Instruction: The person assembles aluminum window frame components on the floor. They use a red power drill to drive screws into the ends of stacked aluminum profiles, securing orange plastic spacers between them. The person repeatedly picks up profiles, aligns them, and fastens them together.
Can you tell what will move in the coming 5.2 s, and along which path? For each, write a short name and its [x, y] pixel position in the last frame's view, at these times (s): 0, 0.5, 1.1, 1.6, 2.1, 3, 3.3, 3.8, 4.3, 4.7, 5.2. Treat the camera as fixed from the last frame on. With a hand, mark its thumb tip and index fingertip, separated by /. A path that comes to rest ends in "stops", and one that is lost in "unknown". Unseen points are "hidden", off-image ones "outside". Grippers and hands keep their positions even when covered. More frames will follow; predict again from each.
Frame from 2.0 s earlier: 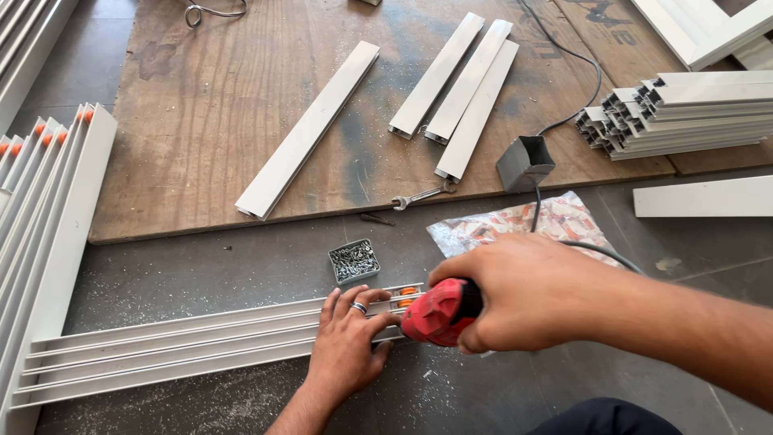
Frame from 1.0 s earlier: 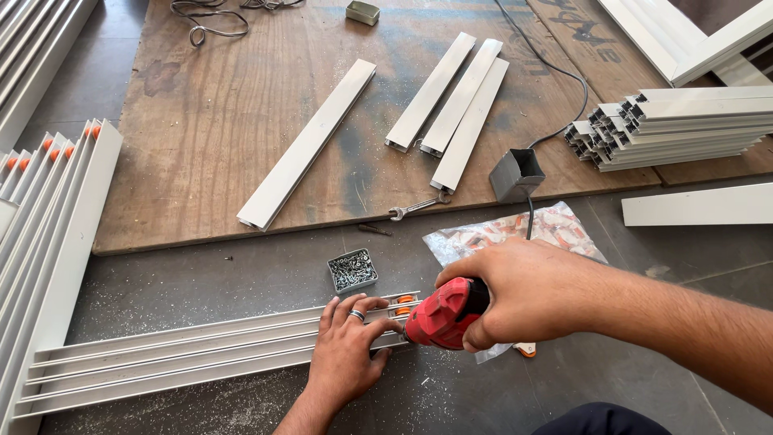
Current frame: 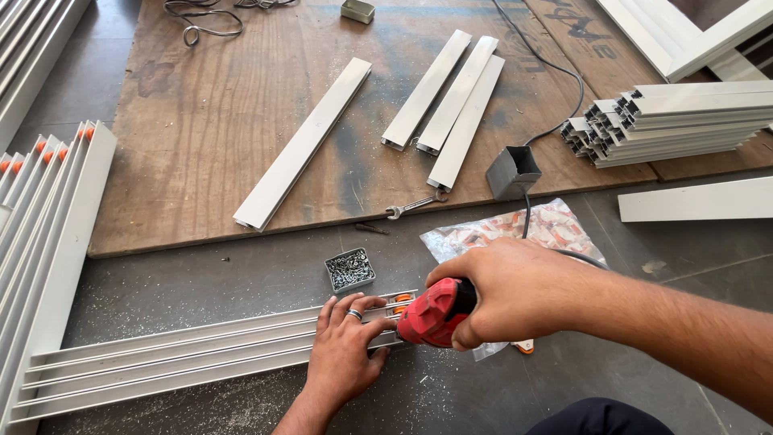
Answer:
red power drill: [435, 314] [437, 313] [422, 324] [420, 330] [453, 311] [501, 287] [488, 297] [473, 304] [476, 309] [498, 308] [432, 294]
bundle of four white aluminum profiles: [220, 353] [219, 352] [226, 350] [223, 354] [228, 350] [228, 350] [228, 350] [228, 350] [228, 350] [228, 350] [236, 348]
small metal screw: hidden hidden hidden hidden hidden hidden [353, 251] [345, 254] [348, 260] [377, 303] hidden
left hand: [384, 352]/[395, 323] [388, 354]/[397, 323] [386, 351]/[392, 315] [386, 353]/[393, 314] [378, 348]/[374, 308] [351, 269]/[350, 266] [348, 250]/[349, 245] [334, 249]/[340, 257] [339, 254]/[345, 262] [359, 321]/[360, 301] [374, 352]/[375, 316]
right hand: [465, 354]/[436, 295] [465, 349]/[438, 291] [461, 354]/[422, 299] [460, 357]/[417, 305] [502, 342]/[444, 286] [519, 284]/[492, 277] [502, 297]/[482, 285] [489, 311]/[470, 300] [492, 321]/[470, 303] [513, 330]/[487, 282] [451, 327]/[427, 273]

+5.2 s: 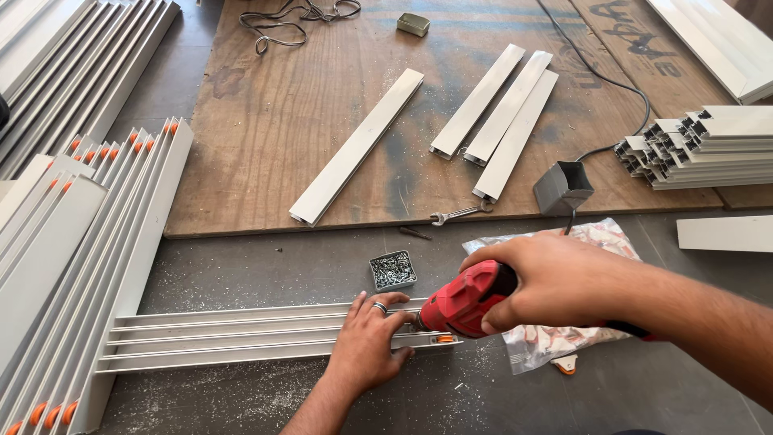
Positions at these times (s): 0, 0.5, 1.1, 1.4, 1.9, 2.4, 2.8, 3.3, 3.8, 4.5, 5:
red power drill: [473, 300] [460, 303] [470, 300] [471, 300] [459, 305] [467, 307] [457, 309] [476, 306] [524, 292] [508, 292] [490, 317]
bundle of four white aluminum profiles: [280, 335] [274, 335] [264, 333] [266, 332] [266, 335] [268, 334] [268, 332] [266, 335] [281, 330] stops
small metal screw: hidden hidden hidden hidden hidden hidden hidden hidden hidden [379, 250] [363, 260]
left hand: [409, 354]/[412, 319] [410, 355]/[417, 316] [413, 358]/[427, 315] [414, 356]/[427, 314] [418, 354]/[426, 314] [414, 352]/[422, 314] [415, 354]/[420, 306] [416, 353]/[412, 293] [380, 273]/[385, 266] [373, 251]/[375, 245] [351, 256]/[363, 259]
right hand: [491, 333]/[470, 280] [481, 343]/[459, 278] [493, 337]/[470, 272] [491, 339]/[472, 277] [488, 339]/[462, 287] [499, 339]/[464, 291] [497, 339]/[458, 297] [507, 338]/[470, 281] [544, 285]/[527, 281] [524, 288]/[505, 280] [506, 329]/[485, 304]

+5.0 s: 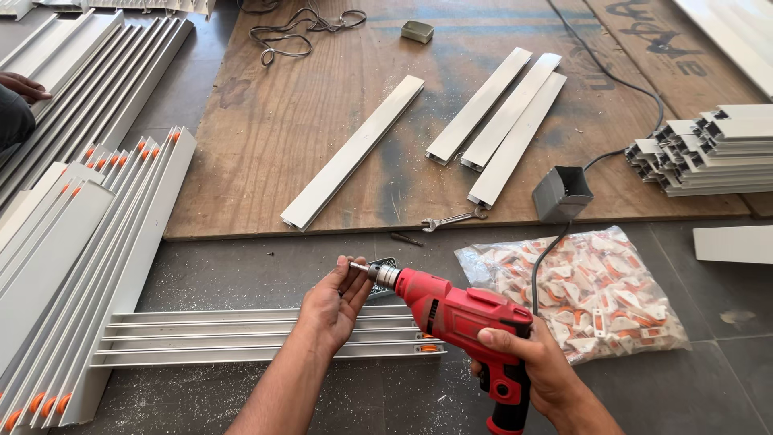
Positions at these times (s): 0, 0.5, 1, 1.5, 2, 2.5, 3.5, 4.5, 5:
red power drill: [473, 324] [514, 306] [481, 291] [456, 290] [446, 295] [427, 299] [520, 310] [495, 336] [540, 297]
small metal screw: [353, 265] [403, 296] hidden hidden hidden hidden hidden hidden hidden
small metal screw: hidden hidden hidden hidden hidden hidden hidden [375, 287] [423, 295]
left hand: [341, 260]/[354, 263] [396, 301]/[401, 292] [422, 355]/[421, 299] [424, 355]/[422, 307] [424, 354]/[420, 304] [424, 352]/[416, 295] [374, 275]/[376, 271] [369, 277]/[372, 275] [437, 356]/[421, 276]
right hand: [487, 336]/[472, 309] [524, 334]/[515, 279] [482, 320]/[477, 259] [465, 324]/[455, 266] [461, 331]/[453, 280] [461, 322]/[427, 280] [540, 315]/[521, 309] [512, 357]/[497, 313] [552, 317]/[544, 270]

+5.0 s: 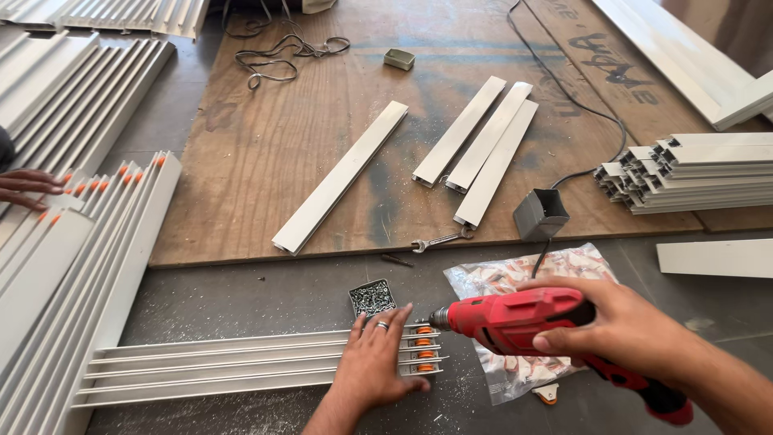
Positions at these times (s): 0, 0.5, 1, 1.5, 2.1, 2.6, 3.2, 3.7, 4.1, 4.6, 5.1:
red power drill: [522, 321] [472, 306] [454, 302] [445, 302] [429, 308] [420, 312] [433, 306] [612, 336] [605, 339] [615, 356] [615, 356]
bundle of four white aluminum profiles: [261, 365] [256, 364] [252, 365] [251, 363] [254, 364] [256, 365] [260, 360] [261, 358] [262, 359] [278, 347] [286, 300]
left hand: [424, 381]/[407, 301] [413, 382]/[412, 317] [414, 382]/[408, 316] [413, 384]/[407, 317] [411, 383]/[402, 318] [412, 380]/[401, 319] [414, 381]/[402, 319] [356, 388]/[365, 310] [245, 377]/[266, 325] [268, 378]/[270, 321] [312, 285]/[244, 289]
right hand: [534, 342]/[525, 294] [477, 334]/[468, 276] [466, 334]/[458, 277] [461, 332]/[449, 277] [459, 341]/[435, 293] [450, 335]/[428, 298] [467, 335]/[435, 286] [648, 340]/[621, 326] [642, 340]/[617, 343] [652, 342]/[697, 361] [313, 409]/[348, 341]

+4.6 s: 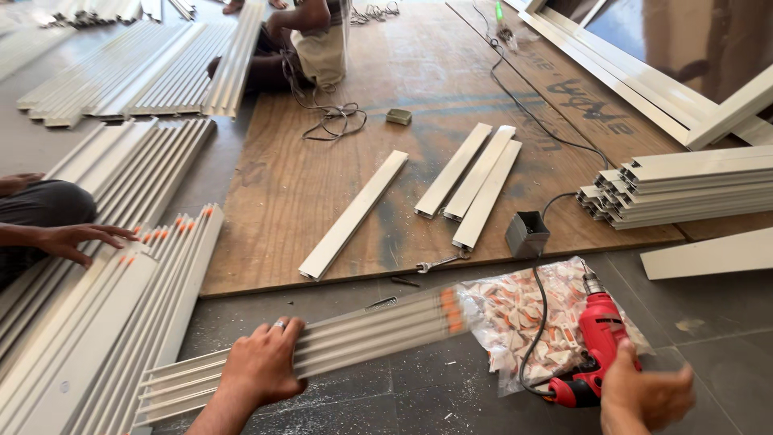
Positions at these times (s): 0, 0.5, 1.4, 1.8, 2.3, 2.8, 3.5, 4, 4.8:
bundle of four white aluminum profiles: [302, 353] [307, 314] [314, 358] [298, 367] [293, 370] stops
orange and white plastic roller: hidden hidden hidden hidden hidden [465, 341] [450, 340] [421, 344] [421, 344]
left hand: [295, 378]/[294, 330] [328, 299]/[272, 306] [337, 363]/[309, 344] [313, 396]/[311, 336] [307, 400]/[304, 342] [318, 401]/[302, 339] stops
right hand: [629, 329]/[673, 343] [334, 412]/[362, 349] [418, 349]/[407, 335] [472, 373]/[470, 346] [488, 354]/[483, 319] [459, 347]/[455, 336] [461, 339]/[449, 333] [447, 342]/[442, 342] [456, 354]/[458, 345]

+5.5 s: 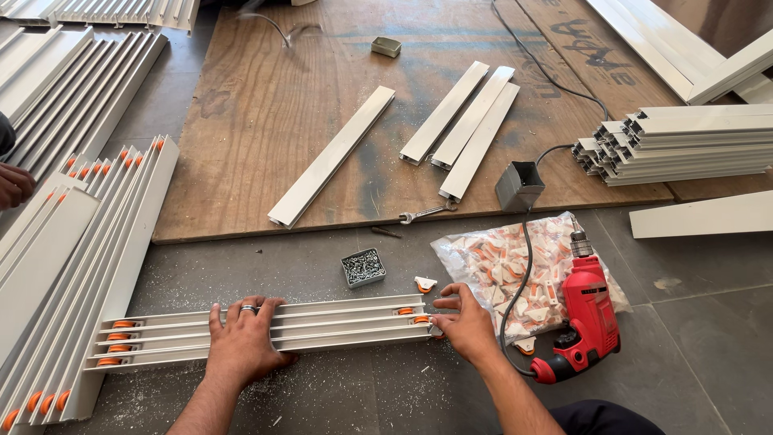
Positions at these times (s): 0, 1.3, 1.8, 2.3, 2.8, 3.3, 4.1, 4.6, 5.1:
orange and white plastic roller: [438, 335] [441, 328] [413, 331] stops
orange and white plastic roller: [424, 284] [424, 284] [424, 284] [422, 288] [425, 299] [411, 299] stops
left hand: [297, 366]/[277, 302] [298, 367]/[278, 302] [296, 365]/[278, 302] [295, 365]/[275, 302] [293, 367]/[274, 303] [295, 362]/[286, 299] [300, 362]/[286, 298] [322, 356]/[296, 299] [367, 271]/[363, 259]
right hand: [437, 319]/[445, 295] [452, 326]/[448, 325] [435, 326]/[434, 324] [437, 295]/[438, 287] [436, 298]/[432, 300] [471, 261]/[473, 255] [562, 230]/[572, 223] [582, 230]/[597, 225] [589, 299]/[604, 333]

